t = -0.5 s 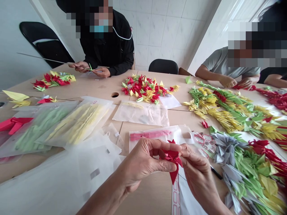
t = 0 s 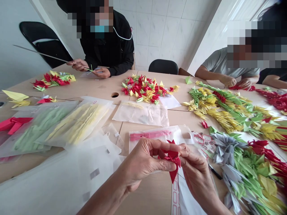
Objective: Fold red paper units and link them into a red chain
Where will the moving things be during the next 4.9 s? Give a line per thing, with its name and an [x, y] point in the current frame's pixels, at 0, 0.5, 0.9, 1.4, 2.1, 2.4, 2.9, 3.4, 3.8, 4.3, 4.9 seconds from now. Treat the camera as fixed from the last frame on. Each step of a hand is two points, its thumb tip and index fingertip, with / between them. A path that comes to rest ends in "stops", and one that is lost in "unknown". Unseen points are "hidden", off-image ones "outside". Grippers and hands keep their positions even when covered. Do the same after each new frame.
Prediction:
red folded paper piece: [173, 158] [173, 157] [173, 155] [172, 153] [172, 152] [173, 152] stops
left hand: [183, 168]/[181, 153] [184, 166]/[183, 148] [181, 161]/[187, 147] [182, 158]/[179, 144] [185, 159]/[182, 144] [183, 157]/[184, 145] [187, 163]/[182, 143] [186, 159]/[183, 148] [185, 158]/[182, 148] [183, 158]/[181, 148] [185, 158]/[181, 145]
right hand: [178, 158]/[178, 154] [177, 158]/[177, 154] [180, 156]/[179, 153] [179, 157]/[177, 154] [179, 157]/[177, 153] [180, 157]/[178, 155] stops

